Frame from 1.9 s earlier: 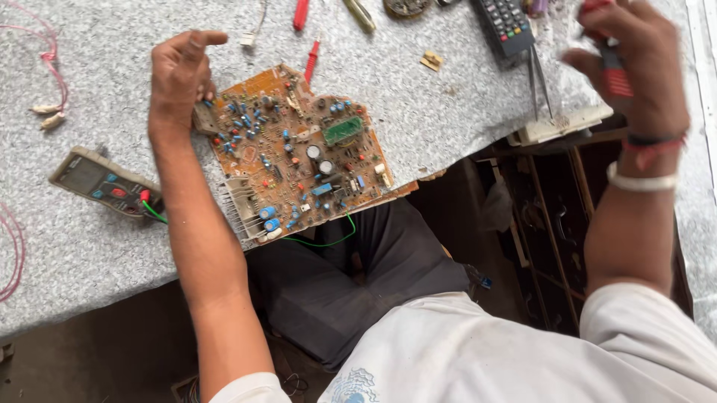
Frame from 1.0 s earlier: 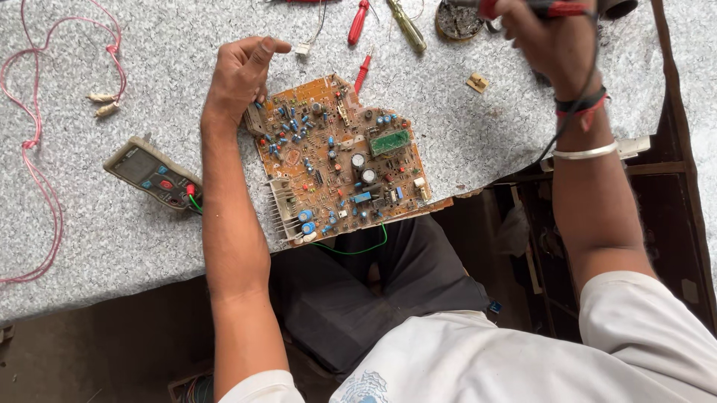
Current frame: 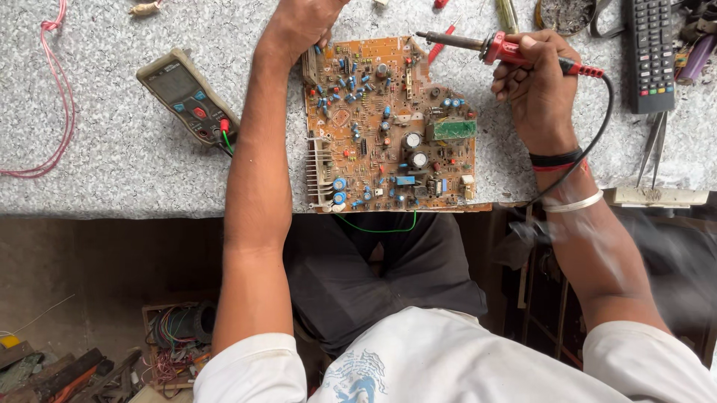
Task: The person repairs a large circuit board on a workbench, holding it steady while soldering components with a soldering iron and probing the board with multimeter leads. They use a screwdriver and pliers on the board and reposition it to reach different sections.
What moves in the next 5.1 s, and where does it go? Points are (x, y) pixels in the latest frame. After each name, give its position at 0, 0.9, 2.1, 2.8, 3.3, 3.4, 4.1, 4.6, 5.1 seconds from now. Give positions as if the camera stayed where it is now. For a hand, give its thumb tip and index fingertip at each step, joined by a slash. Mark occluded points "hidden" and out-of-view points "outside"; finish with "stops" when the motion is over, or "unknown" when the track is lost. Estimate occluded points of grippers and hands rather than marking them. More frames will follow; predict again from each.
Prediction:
red and black soldering iron: (510, 52) (500, 61) (483, 84) (474, 92) stops
left hand: (348, 6)/(358, 3) outside (349, 1)/(340, 23) (345, 4)/(332, 33) (344, 7)/(335, 33) (343, 8)/(331, 38) (344, 10)/(332, 37) (350, 2)/(351, 22) (347, 4)/(355, 17)
right hand: (530, 39)/(516, 45) (509, 58)/(499, 51) (482, 92)/(481, 80) (475, 108)/(470, 91) stops

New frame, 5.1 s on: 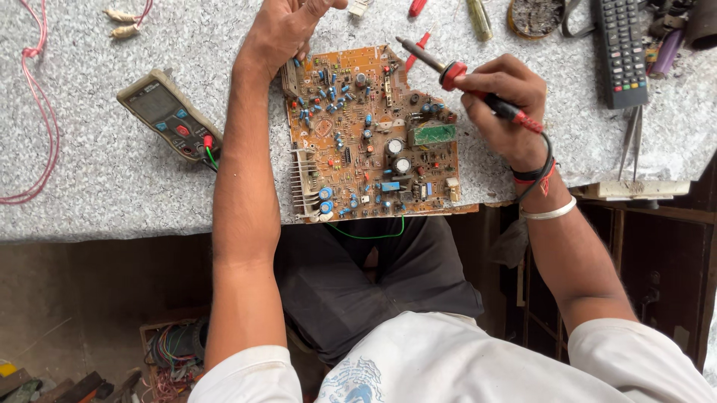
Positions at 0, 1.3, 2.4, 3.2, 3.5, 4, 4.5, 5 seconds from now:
red and black soldering iron: (464, 83) (695, 83) stops
left hand: outside/(338, 10) outside/(348, 3) outside stops
right hand: (467, 95)/(460, 81) outside (395, 35)/(389, 22) (400, 33)/(402, 26) (398, 36)/(403, 26) (403, 31)/(401, 23) (404, 24)/(405, 17) (399, 34)/(400, 25)

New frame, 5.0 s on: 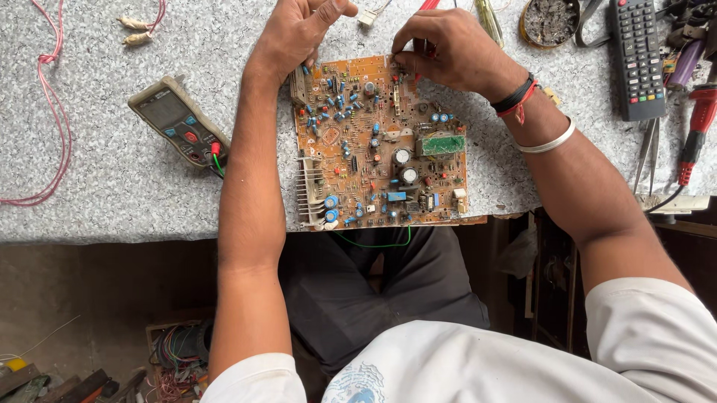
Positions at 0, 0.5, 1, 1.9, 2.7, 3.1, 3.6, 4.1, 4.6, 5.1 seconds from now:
right hand: (397, 59)/(399, 50) (400, 55)/(401, 52) (401, 58)/(402, 49) (396, 64)/(389, 20) (401, 55)/(396, 43) (398, 66)/(395, 59) (392, 67)/(394, 59) (403, 63)/(400, 57) stops

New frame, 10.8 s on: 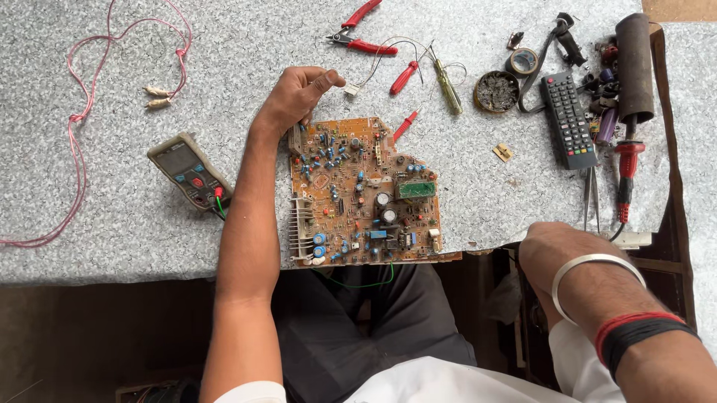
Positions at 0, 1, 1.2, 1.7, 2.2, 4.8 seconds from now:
red-handled screwdriver: (408, 73) (408, 73) (408, 73) (395, 92) (425, 70) (352, 145)
left hand: (335, 76)/(341, 86) (333, 79)/(339, 85) (332, 82)/(337, 90) (331, 84)/(336, 91) (333, 82)/(336, 86) (329, 87)/(327, 99)

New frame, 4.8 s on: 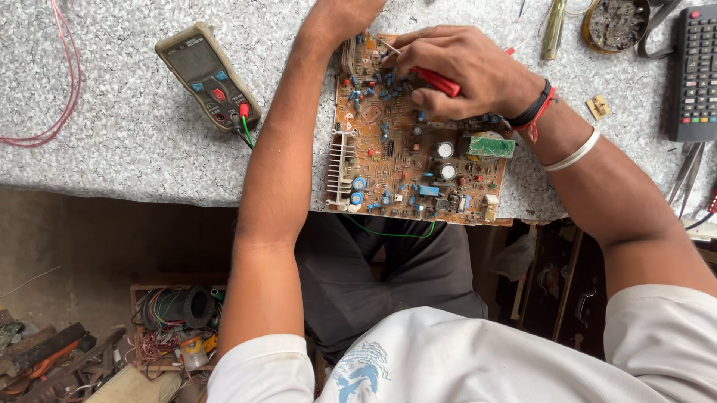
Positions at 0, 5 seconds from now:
red-handled screwdriver: (426, 74) (457, 6)
left hand: outside/(383, 2) outside
right hand: (417, 95)/(407, 73) (435, 46)/(442, 33)

